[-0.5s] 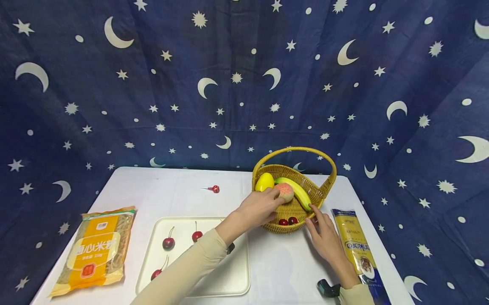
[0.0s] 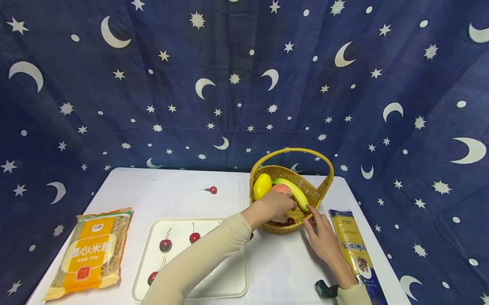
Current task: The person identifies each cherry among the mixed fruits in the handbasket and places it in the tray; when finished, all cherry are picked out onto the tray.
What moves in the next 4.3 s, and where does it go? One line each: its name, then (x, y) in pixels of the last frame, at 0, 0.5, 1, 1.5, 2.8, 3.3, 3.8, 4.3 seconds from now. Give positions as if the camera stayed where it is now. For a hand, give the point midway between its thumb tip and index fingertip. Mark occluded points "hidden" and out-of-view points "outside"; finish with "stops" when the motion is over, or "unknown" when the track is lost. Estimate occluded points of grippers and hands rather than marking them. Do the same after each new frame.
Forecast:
dark red cherry: hidden hidden hidden hidden (277, 209) (263, 210) (217, 218) (192, 248)
left hand: (292, 216) (284, 223) (284, 224) (283, 221) (281, 212) (268, 213) (223, 221) (199, 250)

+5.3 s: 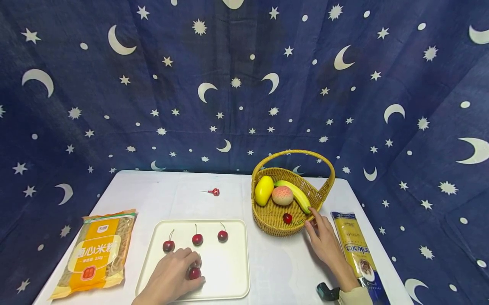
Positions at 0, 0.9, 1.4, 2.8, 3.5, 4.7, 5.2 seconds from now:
red cherry: (287, 218) (287, 218) hidden hidden hidden (276, 209) (260, 216)
left hand: (203, 275) (269, 230) (312, 212) (288, 221) (288, 220) (279, 211) (263, 217)

